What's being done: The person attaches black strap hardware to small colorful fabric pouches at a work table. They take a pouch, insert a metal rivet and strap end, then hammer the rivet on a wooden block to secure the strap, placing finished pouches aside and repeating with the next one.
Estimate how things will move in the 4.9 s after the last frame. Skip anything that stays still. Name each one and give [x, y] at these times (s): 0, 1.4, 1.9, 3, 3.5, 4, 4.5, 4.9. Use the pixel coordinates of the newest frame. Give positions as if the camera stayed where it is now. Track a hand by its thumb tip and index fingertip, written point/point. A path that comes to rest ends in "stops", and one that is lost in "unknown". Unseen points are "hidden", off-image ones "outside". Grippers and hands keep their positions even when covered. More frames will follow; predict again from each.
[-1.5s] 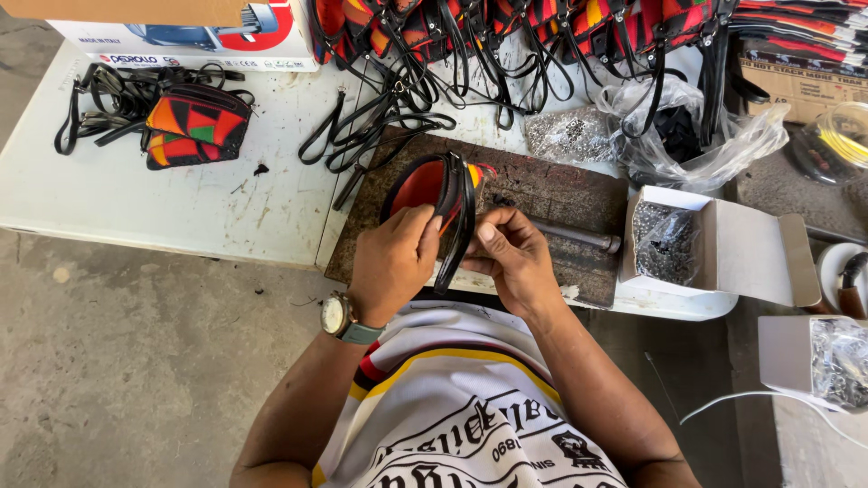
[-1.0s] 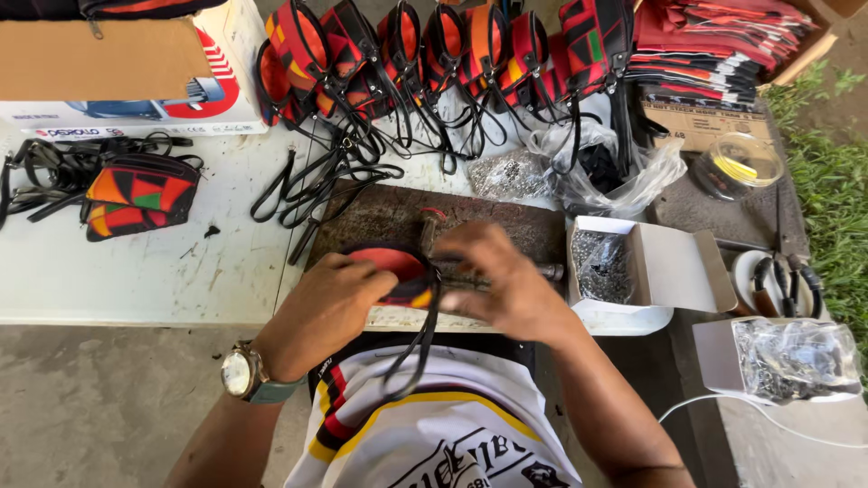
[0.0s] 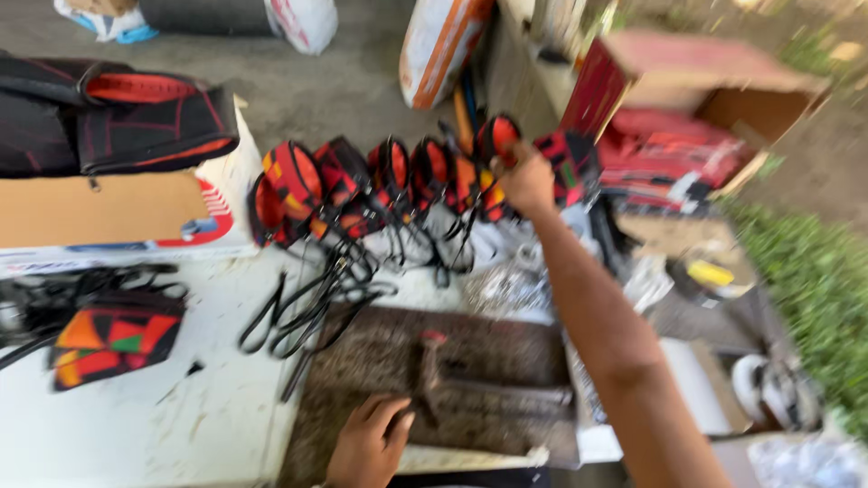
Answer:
colorful geometric fabric pouch: [118, 339] [140, 296] [152, 283] [357, 382] [392, 392] [393, 386] [394, 378] [392, 377]
left hand: [404, 417]/[403, 402] [143, 315]/[76, 333] [162, 281]/[81, 306] [349, 372]/[337, 340] [400, 364]/[384, 353] [397, 358]/[387, 346] [396, 347]/[387, 339] [390, 343]/[381, 338]
right hand: [493, 159]/[506, 145] [469, 416]/[464, 403] [456, 412]/[451, 401] [499, 278]/[503, 271] [493, 272]/[500, 261] [499, 270]/[504, 264] [501, 271]/[504, 266] [509, 263]/[508, 254]

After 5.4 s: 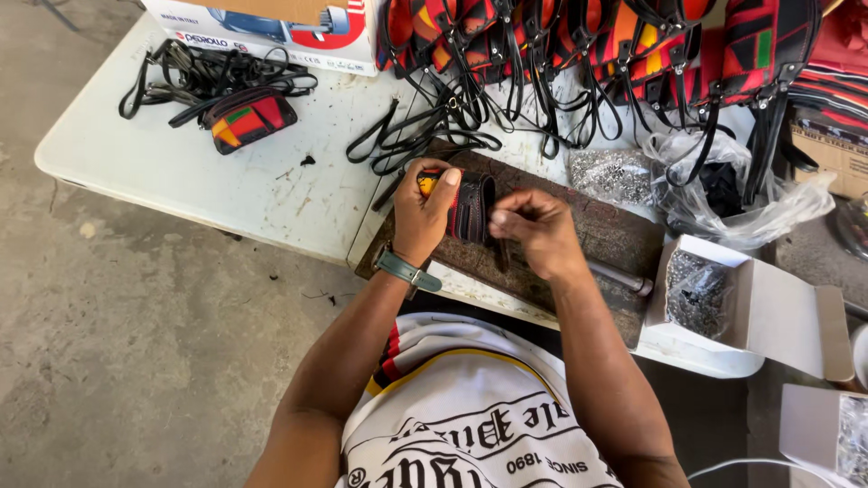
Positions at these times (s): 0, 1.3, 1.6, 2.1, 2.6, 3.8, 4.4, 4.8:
colorful geometric fabric pouch: [458, 203] [482, 217] [468, 209] [477, 213] [469, 212] [477, 228] [480, 230] [459, 199]
left hand: [458, 175]/[453, 175] [496, 221]/[480, 193] [474, 205]/[459, 172] [485, 195]/[473, 185] [470, 191]/[465, 179] [480, 224]/[481, 204] [481, 230]/[481, 212] [425, 176]/[418, 164]
right hand: [500, 214]/[505, 205] [515, 230]/[524, 209] [614, 161]/[620, 158] [620, 170]/[625, 163] [627, 153]/[624, 151] [500, 218]/[519, 202] [502, 233]/[520, 213] [467, 234]/[484, 208]

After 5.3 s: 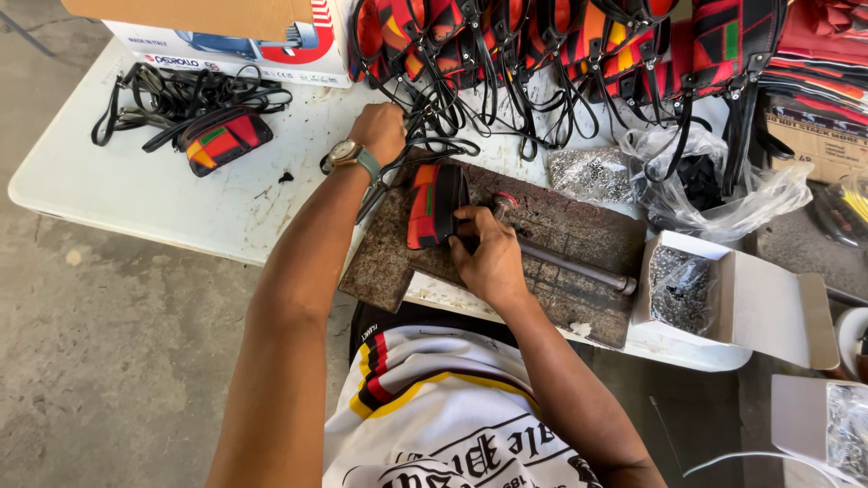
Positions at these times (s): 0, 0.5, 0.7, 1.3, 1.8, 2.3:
black wrist strap with metal ring: [404, 142] [480, 234] [497, 272] [494, 309] [477, 297] [560, 248]
left hand: [409, 123]/[402, 122] [476, 237]/[470, 238] [507, 258]/[504, 253] [523, 270]/[525, 268] [502, 266]/[503, 263] [577, 241]/[561, 232]
right hand: [453, 242]/[461, 214] [530, 217]/[538, 180] [547, 235]/[549, 219] [708, 169]/[708, 161] [710, 180]/[714, 166] [588, 234]/[588, 221]

